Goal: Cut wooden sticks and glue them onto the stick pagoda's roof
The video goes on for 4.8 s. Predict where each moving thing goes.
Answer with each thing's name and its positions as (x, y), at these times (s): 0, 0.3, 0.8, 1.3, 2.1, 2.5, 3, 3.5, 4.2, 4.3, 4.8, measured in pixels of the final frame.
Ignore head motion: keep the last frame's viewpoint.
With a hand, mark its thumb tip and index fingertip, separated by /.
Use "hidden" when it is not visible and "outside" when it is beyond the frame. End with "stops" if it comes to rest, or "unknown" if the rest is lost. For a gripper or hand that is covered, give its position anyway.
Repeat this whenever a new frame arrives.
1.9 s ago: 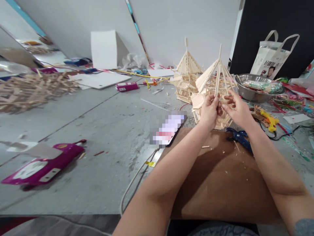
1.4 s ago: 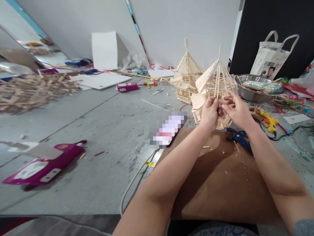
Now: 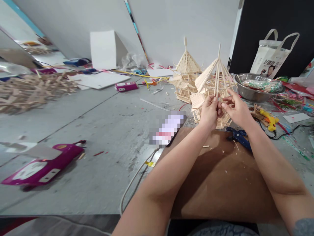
plain wooden stick: (217, 81) (217, 81) (217, 81) (216, 81) (217, 80) (217, 80) (217, 80) (217, 81) (236, 118) stops
blue cutting pliers: (239, 136) (239, 136) (239, 136) (239, 136) (239, 136) (239, 136) (239, 136) (239, 136) (243, 136) (243, 136) (263, 125)
left hand: (218, 97)/(219, 98) (218, 98)/(220, 97) (216, 97)/(219, 97) (217, 97)/(219, 98) (217, 97)/(218, 99) (217, 96)/(218, 98) (217, 96)/(218, 98) (219, 98)/(219, 102) (228, 130)/(228, 132) stops
right hand: (223, 105)/(224, 88) (223, 106)/(224, 87) (222, 106)/(224, 88) (222, 106)/(224, 88) (222, 106)/(224, 88) (222, 106)/(224, 87) (222, 107)/(224, 88) (235, 103)/(235, 92) (249, 144)/(250, 141) (250, 143)/(250, 138) (256, 135)/(254, 122)

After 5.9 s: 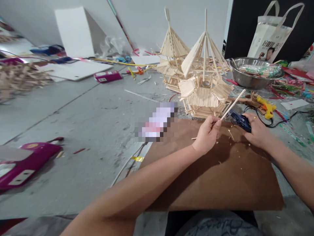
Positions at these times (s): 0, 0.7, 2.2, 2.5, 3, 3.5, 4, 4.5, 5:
plain wooden stick: (233, 105) (240, 112) (242, 113) (241, 112) (241, 113) (241, 114) (243, 114) (243, 114) (241, 111)
blue cutting pliers: (241, 121) (235, 126) stops
left hand: (222, 122)/(219, 126) (231, 126)/(221, 127) (222, 131)/(224, 135) (219, 131)/(225, 134) (223, 130)/(226, 135) (229, 128)/(226, 137) (228, 129)/(225, 138) (227, 130)/(224, 138) (225, 130)/(224, 139)
right hand: (244, 131)/(240, 117) (239, 135)/(234, 122) (242, 137)/(238, 129) (241, 136)/(238, 128) (238, 135)/(235, 124) (238, 136)/(234, 124) (238, 135)/(234, 125) (238, 136)/(235, 125) (239, 136)/(237, 128)

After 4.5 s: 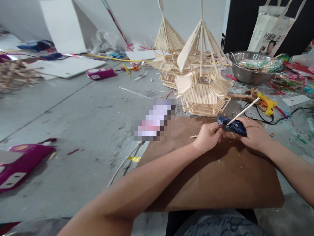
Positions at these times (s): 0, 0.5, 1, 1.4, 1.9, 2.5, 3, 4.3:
plain wooden stick: (243, 111) (241, 108) (241, 109) (240, 108) (236, 117) (236, 117) (236, 117) (230, 117)
blue cutting pliers: (235, 127) (235, 126) (236, 126) (235, 126) (237, 125) (244, 129) (241, 126) (241, 126)
left hand: (226, 128)/(224, 136) (225, 128)/(223, 137) (225, 128)/(222, 138) (228, 127)/(226, 136) (229, 128)/(229, 135) (219, 125)/(217, 129) (217, 122)/(214, 124) (213, 119)/(213, 119)
right hand: (238, 133)/(234, 123) (239, 134)/(237, 126) (239, 133)/(235, 121) (239, 133)/(237, 126) (240, 131)/(243, 127) (240, 134)/(241, 118) (234, 126)/(234, 122) (242, 123)/(235, 124)

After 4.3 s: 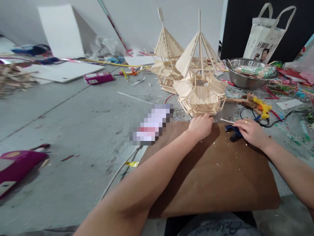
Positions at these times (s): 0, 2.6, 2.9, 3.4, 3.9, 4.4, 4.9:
plain wooden stick: (228, 121) (227, 122) (228, 122) (223, 116) (233, 126) stops
pair of wooden chopsticks: hidden (249, 83) (236, 103) (237, 102) (237, 126) (242, 120) (240, 116)
red-printed clear chopstick wrapper: hidden (249, 82) (236, 102) (237, 99) (240, 123) (240, 121) (232, 124)
left hand: (211, 123)/(211, 123) (226, 127)/(223, 133) (225, 125)/(223, 131) (229, 119)/(230, 124) (239, 133)/(230, 141) (235, 131)/(229, 141) (234, 130)/(230, 139)
right hand: (239, 127)/(232, 128) (255, 95)/(253, 89) (242, 106)/(241, 109) (236, 121)/(234, 126) (250, 111)/(241, 114) (247, 111)/(243, 114) (231, 125)/(229, 130)

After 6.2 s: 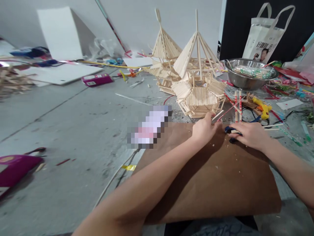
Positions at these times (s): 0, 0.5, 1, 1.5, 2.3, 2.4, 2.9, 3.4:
plain wooden stick: (217, 116) (223, 122) (218, 117) (223, 128) (227, 145) (228, 145) (230, 148) (219, 122)
pair of wooden chopsticks: (255, 130) (273, 131) (246, 121) (253, 126) (238, 149) (235, 149) (232, 143) (251, 119)
red-printed clear chopstick wrapper: (225, 114) (226, 123) (227, 129) stops
left hand: (219, 123)/(214, 117) (217, 126)/(218, 127) (221, 119)/(225, 117) (224, 124)/(224, 124) (227, 133)/(232, 128) (227, 135)/(232, 129) (227, 137)/(237, 129) (226, 125)/(231, 112)
right hand: (232, 135)/(230, 128) (241, 125)/(238, 123) (237, 134)/(234, 130) (266, 133)/(246, 130) unknown

